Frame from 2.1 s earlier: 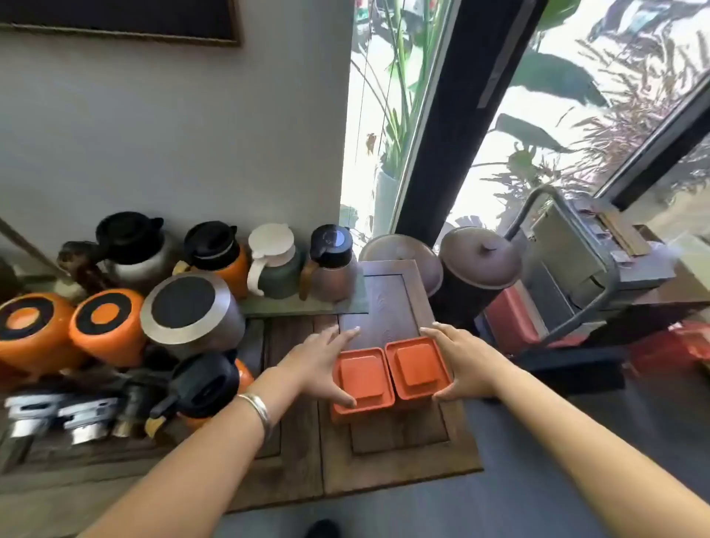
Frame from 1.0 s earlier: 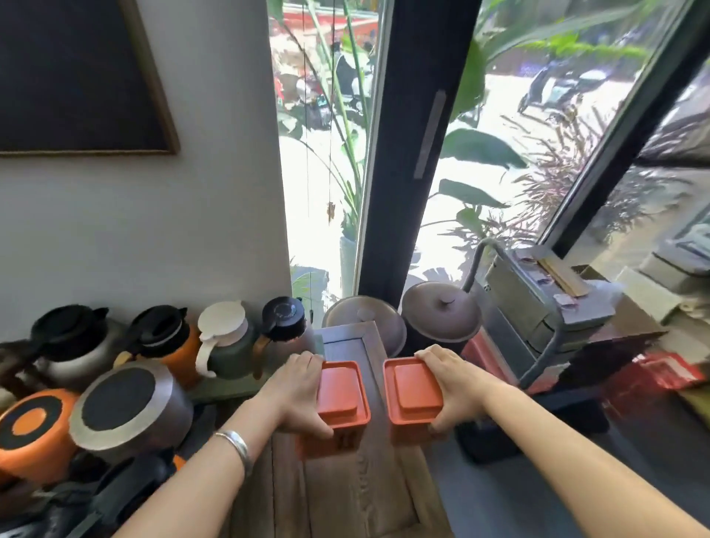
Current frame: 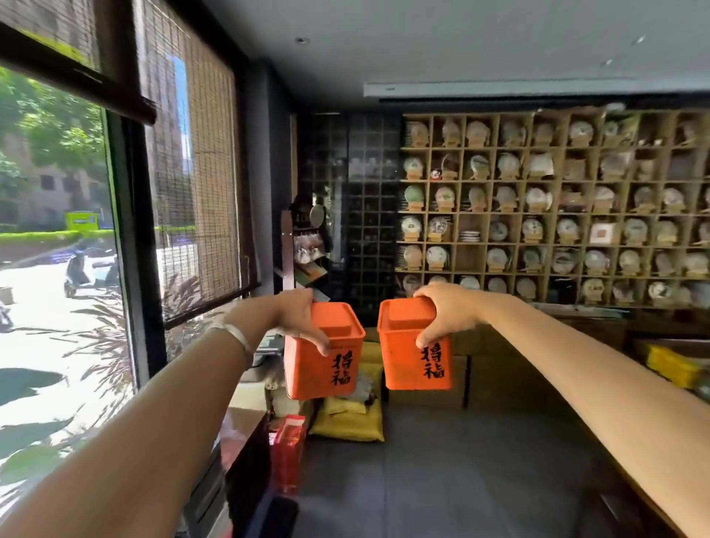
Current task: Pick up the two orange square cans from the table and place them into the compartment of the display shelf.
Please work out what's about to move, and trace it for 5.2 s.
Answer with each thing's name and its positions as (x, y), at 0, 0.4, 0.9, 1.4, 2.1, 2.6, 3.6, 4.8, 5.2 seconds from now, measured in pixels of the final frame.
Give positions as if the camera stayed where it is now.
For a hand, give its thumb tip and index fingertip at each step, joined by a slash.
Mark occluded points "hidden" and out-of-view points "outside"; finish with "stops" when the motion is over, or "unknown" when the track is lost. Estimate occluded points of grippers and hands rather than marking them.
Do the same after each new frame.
orange square tea tin: (324, 353) (424, 304) (469, 279) (480, 255) (495, 245) (498, 242) (502, 233) stops
orange square tea tin: (416, 344) (493, 303) (524, 275) (515, 253) (521, 244) (520, 242) (519, 232) (511, 234) (510, 236)
left hand: (332, 354)/(321, 309) (435, 302)/(419, 277) (477, 276)/(466, 261) (483, 251)/(478, 244) (498, 242)/(493, 237) (501, 238)/(497, 236) (505, 232)/(499, 228) (499, 234)/(495, 229) (498, 234)/(496, 231)
right hand: (411, 344)/(407, 299) (492, 301)/(486, 275) (523, 271)/(522, 257) (514, 249)/(517, 241) (520, 241)/(522, 236) (519, 239)/(521, 235) (519, 230)/(519, 226) (511, 234)/(509, 229) (510, 235)/(508, 231)

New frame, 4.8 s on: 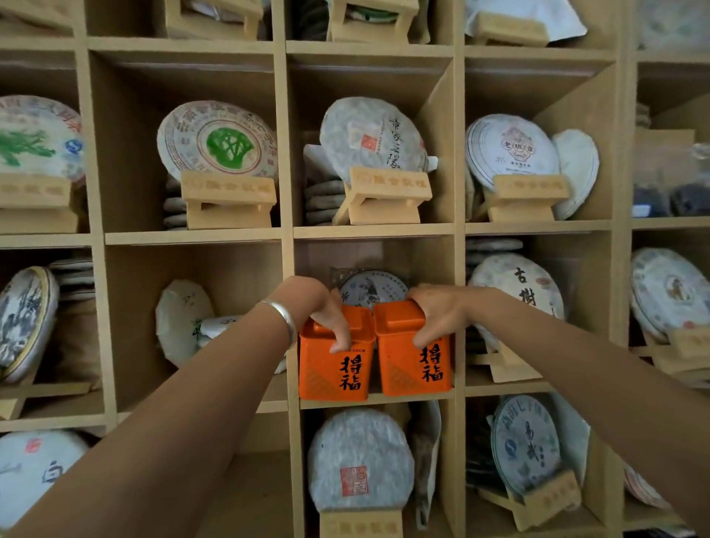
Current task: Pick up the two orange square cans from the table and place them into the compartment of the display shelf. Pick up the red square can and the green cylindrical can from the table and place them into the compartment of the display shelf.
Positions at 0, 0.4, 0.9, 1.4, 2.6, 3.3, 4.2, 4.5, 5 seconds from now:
orange square tea tin: (413, 348) (409, 350) (406, 350) (406, 353) (408, 354) (409, 353) (389, 369) (389, 369) hidden
left hand: (339, 357)/(336, 314) (342, 352)/(343, 324) (344, 350)/(349, 332) (356, 354)/(368, 313) (353, 344)/(366, 319) (353, 341)/(364, 324) (452, 342)/(452, 303) outside unknown
right hand: (411, 347)/(405, 315) (408, 348)/(401, 320) (399, 346)/(394, 324) (414, 342)/(401, 308) (417, 341)/(400, 307) (417, 339)/(403, 314) (507, 353)/(510, 299) outside unknown

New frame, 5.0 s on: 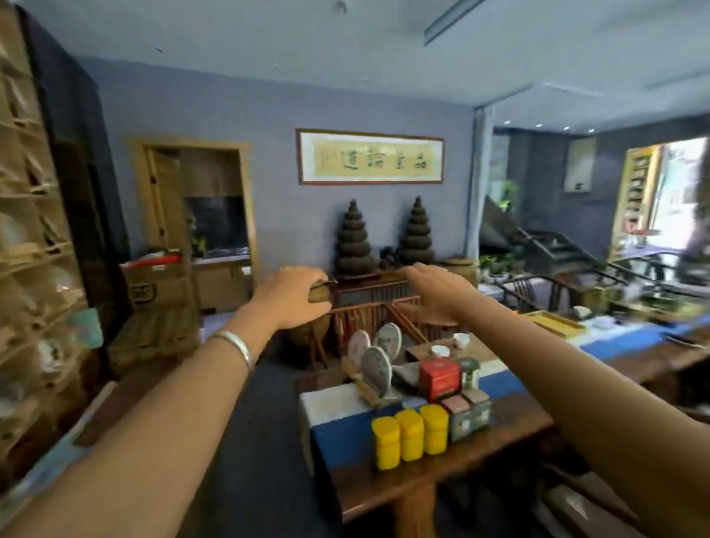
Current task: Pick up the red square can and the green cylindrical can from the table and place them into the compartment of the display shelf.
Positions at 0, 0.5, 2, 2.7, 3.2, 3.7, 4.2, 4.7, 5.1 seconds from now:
tall red square tea tin: (439, 378) (439, 378) (439, 378) (442, 378) (444, 370) (437, 310) (405, 300) (481, 508) hidden
green and white rounded tea tin: (469, 373) (469, 373) (469, 373) (470, 373) (475, 366) (465, 297) (428, 281) (467, 376) outside
left hand: (331, 304)/(328, 279) (511, 317)/(502, 294) (459, 357)/(441, 335) (449, 385)/(428, 361) (449, 369)/(429, 350) (440, 299)/(423, 286) (412, 281)/(378, 266) (509, 469)/(419, 487) unknown
right hand: (394, 305)/(399, 272) (576, 322)/(574, 295) (479, 345)/(468, 330) (480, 378)/(465, 359) (483, 370)/(472, 354) (471, 297)/(462, 282) (423, 282)/(409, 264) (397, 394)/(362, 361) unknown

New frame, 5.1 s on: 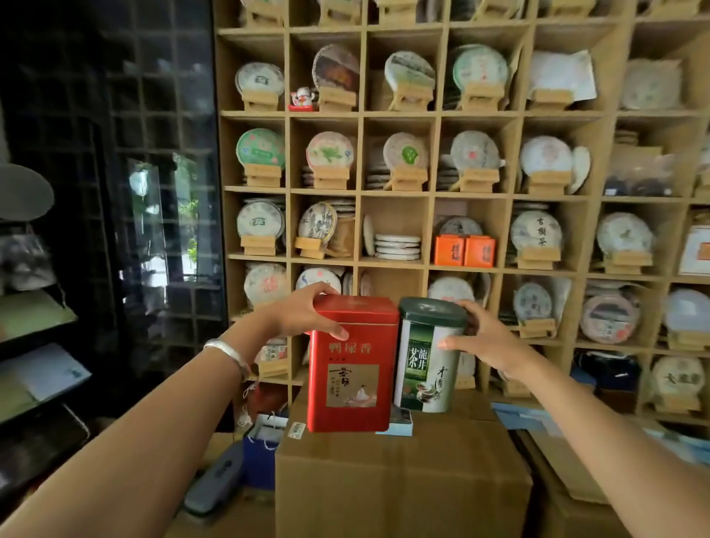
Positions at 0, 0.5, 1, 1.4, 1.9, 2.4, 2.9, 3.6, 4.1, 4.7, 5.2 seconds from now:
tall red square tea tin: (352, 365) (359, 326) (354, 310) (343, 310) (341, 320) (338, 319) (357, 317) (397, 311) stops
green and white rounded tea tin: (428, 355) (405, 307) (395, 279) (380, 282) (372, 287) (368, 284) (372, 279) stops
left hand: (345, 336)/(342, 301) (356, 305)/(352, 285) (352, 293)/(349, 278) (340, 295)/(340, 281) (338, 306)/(337, 291) (336, 304)/(334, 290) (353, 301)/(353, 288) (393, 299)/(394, 283) stops
right hand: (438, 347)/(439, 310) (413, 309)/(417, 287) (399, 289)/(402, 275) (386, 296)/(389, 282) (377, 302)/(380, 291) (372, 301)/(375, 290) (384, 291)/(390, 288) (403, 299)/(401, 278) stops

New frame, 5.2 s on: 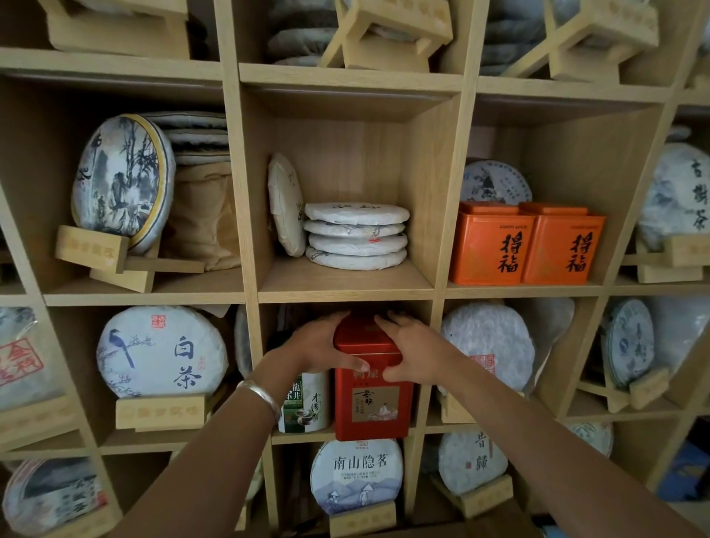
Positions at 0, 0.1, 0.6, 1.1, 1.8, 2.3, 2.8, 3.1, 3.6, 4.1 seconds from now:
left hand: (368, 369)/(352, 311) (369, 366)/(353, 309) (366, 356)/(346, 306) (367, 356)/(347, 307) (357, 355)/(335, 295) (308, 487)/(314, 432) (302, 481)/(305, 426) (299, 481)/(304, 425) (299, 477)/(303, 423) (291, 478)/(301, 423)
right hand: (380, 372)/(375, 310) (380, 371)/(376, 309) (380, 362)/(374, 306) (382, 362)/(373, 307) (377, 365)/(372, 304) (349, 520)/(342, 448) (360, 493)/(347, 427) (356, 490)/(346, 427) (356, 489)/(342, 427) (358, 482)/(341, 424)

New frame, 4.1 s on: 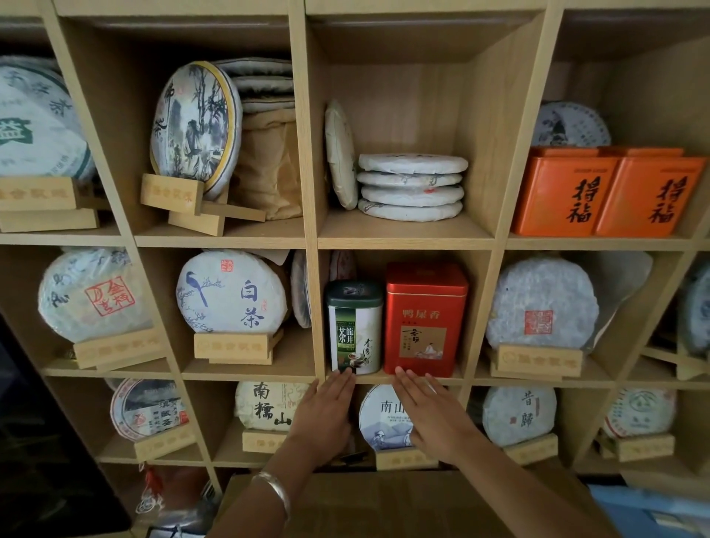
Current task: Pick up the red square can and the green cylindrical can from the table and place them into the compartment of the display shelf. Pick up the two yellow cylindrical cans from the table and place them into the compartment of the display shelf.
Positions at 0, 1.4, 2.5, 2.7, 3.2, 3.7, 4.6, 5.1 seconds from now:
left hand: (345, 411)/(353, 365) (387, 412)/(397, 363) (398, 402)/(403, 354) (400, 405)/(406, 359) (504, 434)/(521, 383) unknown
right hand: (406, 421)/(391, 369) (428, 422)/(416, 371) (451, 418)/(429, 370) (454, 419)/(434, 372) (597, 470)/(608, 408) unknown

